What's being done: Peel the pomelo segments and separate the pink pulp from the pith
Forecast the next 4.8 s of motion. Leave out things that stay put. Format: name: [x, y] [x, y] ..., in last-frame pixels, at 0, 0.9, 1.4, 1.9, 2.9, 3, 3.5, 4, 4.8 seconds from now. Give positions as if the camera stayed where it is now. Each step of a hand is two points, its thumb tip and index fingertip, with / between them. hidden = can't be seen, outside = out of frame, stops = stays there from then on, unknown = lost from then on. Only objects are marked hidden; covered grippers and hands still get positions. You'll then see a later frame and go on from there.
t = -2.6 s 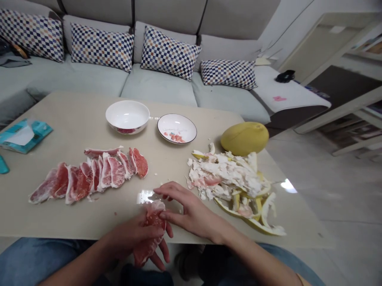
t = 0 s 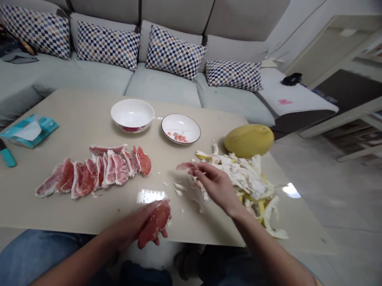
pink pomelo segment: [154, 224] [154, 209] [155, 208] [150, 199] [145, 196] stops
left hand: [162, 204]/[172, 218] [152, 192]/[158, 183] [153, 192]/[158, 183] [146, 186]/[150, 178] [159, 205]/[140, 178] [158, 205]/[140, 179] [155, 202]/[143, 179] [156, 203]/[142, 178] [154, 199]/[145, 178]
right hand: [194, 169]/[188, 168] [160, 208]/[156, 208] [171, 197]/[168, 199] [178, 189]/[180, 194] [161, 207]/[161, 206] [161, 206]/[160, 205] [165, 199]/[162, 201] [163, 201]/[160, 200] [168, 194]/[165, 196]

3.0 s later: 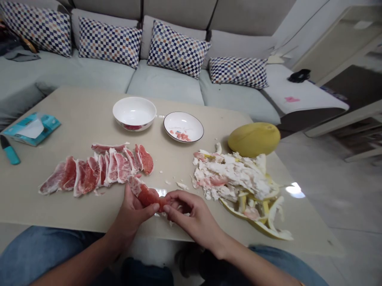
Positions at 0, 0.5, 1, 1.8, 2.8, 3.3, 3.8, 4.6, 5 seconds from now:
pink pomelo segment: [146, 195] [148, 194] [147, 194] [146, 193] [145, 187] [142, 191] [145, 194] stops
left hand: [160, 204]/[142, 178] [158, 201]/[145, 178] [158, 202]/[144, 177] [156, 198]/[148, 176] [149, 190]/[144, 180] [157, 199]/[136, 175] [157, 204]/[140, 175] [160, 203]/[150, 172] [159, 202]/[148, 175]
right hand: [163, 205]/[163, 205] [168, 198]/[164, 200] [166, 201]/[163, 199] [171, 194]/[167, 196] [185, 124]/[185, 124] [164, 207]/[163, 183] [168, 202]/[163, 200] [170, 195]/[165, 198] [174, 187]/[170, 191]

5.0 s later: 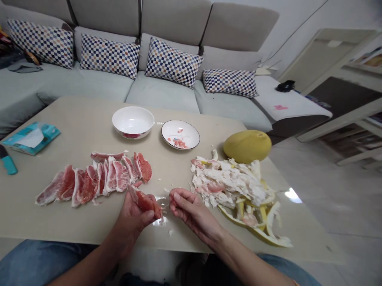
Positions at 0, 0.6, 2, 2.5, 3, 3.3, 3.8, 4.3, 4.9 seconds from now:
pink pomelo segment: [146, 202] [133, 191] [133, 192] [139, 200] [139, 199] [136, 196] [133, 206] [138, 213] [137, 214]
small chunk of pink pulp: hidden hidden hidden hidden [159, 208] [161, 198] [160, 202] [155, 211] [160, 210]
left hand: [158, 210]/[147, 184] [144, 196]/[132, 185] [144, 195]/[133, 183] [150, 207]/[137, 187] [149, 207]/[138, 185] [145, 202]/[139, 186] [140, 199]/[141, 194] [156, 209]/[146, 205] [151, 208]/[145, 202]
right hand: [173, 196]/[169, 199] [174, 145]/[173, 148] [174, 153]/[177, 160] [154, 210]/[157, 207] [163, 202]/[158, 203] [167, 199]/[163, 197] [163, 200]/[160, 201] [153, 210]/[153, 210] [161, 204]/[160, 208]

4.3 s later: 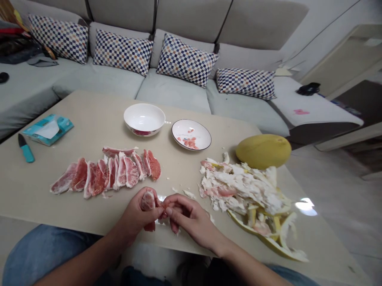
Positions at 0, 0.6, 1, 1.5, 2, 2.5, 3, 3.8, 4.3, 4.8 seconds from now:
pink pomelo segment: [149, 210] [147, 210] [149, 207] [154, 212] [148, 229] [148, 237] [148, 233] [148, 232] [151, 231] [146, 210]
small chunk of pink pulp: [166, 209] [172, 209] [192, 142] hidden hidden hidden hidden hidden hidden hidden
left hand: [167, 207]/[157, 202] [162, 206]/[156, 199] [159, 202]/[157, 196] [162, 204]/[160, 200] [161, 200]/[172, 204] [169, 212]/[172, 212] [166, 207]/[169, 213] [166, 205]/[172, 214] [166, 204]/[169, 217] [146, 186]/[155, 191]
right hand: [166, 209]/[164, 208] [173, 203]/[171, 207] [192, 140]/[193, 138] [167, 208]/[161, 210] [174, 213]/[172, 217] [172, 204]/[172, 213] [177, 209]/[170, 206] [215, 186]/[206, 180] [167, 213]/[163, 207] [190, 136]/[191, 137]

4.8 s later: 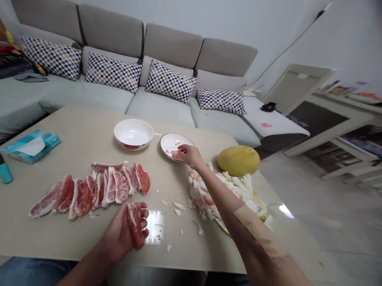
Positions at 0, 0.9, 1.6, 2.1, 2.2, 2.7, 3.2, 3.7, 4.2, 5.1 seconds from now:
pink pomelo segment: [135, 226] [144, 221] [145, 214] [145, 213] [144, 213] [143, 213] [140, 208] [136, 203] [140, 207] [139, 205]
left hand: [136, 200]/[145, 205] [141, 203]/[141, 207] [155, 220]/[154, 214] [152, 216]/[151, 209] [152, 216]/[150, 209] [150, 216]/[151, 210] [145, 210]/[144, 208] [139, 206]/[139, 203] [143, 209]/[146, 206] [144, 211]/[144, 208]
right hand: [177, 149]/[178, 149] [148, 249]/[153, 221] [158, 226]/[154, 219] [162, 220]/[157, 215] [160, 224]/[156, 215] [164, 216]/[160, 215] [170, 208]/[164, 209] [169, 163]/[167, 157] [149, 220]/[147, 208] [181, 145]/[181, 146]

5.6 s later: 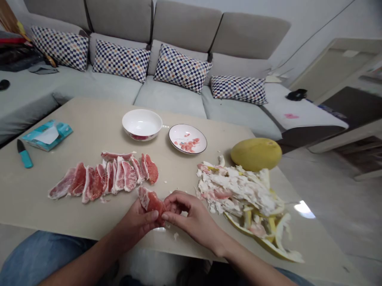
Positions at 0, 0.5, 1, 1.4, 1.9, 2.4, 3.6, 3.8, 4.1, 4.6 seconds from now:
pink pomelo segment: [152, 204] [153, 203] [152, 203] [150, 202] [147, 207] [146, 205] [141, 192] [141, 191] [145, 197] [145, 199]
left hand: [158, 212]/[159, 203] [158, 210]/[159, 204] [160, 213]/[158, 202] [158, 211]/[151, 196] [160, 219]/[149, 202] [157, 220]/[148, 199] [141, 197]/[141, 184] [140, 194]/[142, 183] [143, 199]/[146, 187] [145, 204]/[147, 190]
right hand: [160, 216]/[162, 211] [165, 206]/[164, 210] [163, 210]/[161, 207] [169, 200]/[166, 201] [172, 199]/[168, 197] [172, 202]/[168, 205] [193, 141]/[191, 138] [187, 147]/[182, 143] [157, 206]/[150, 196] [159, 205]/[160, 206]

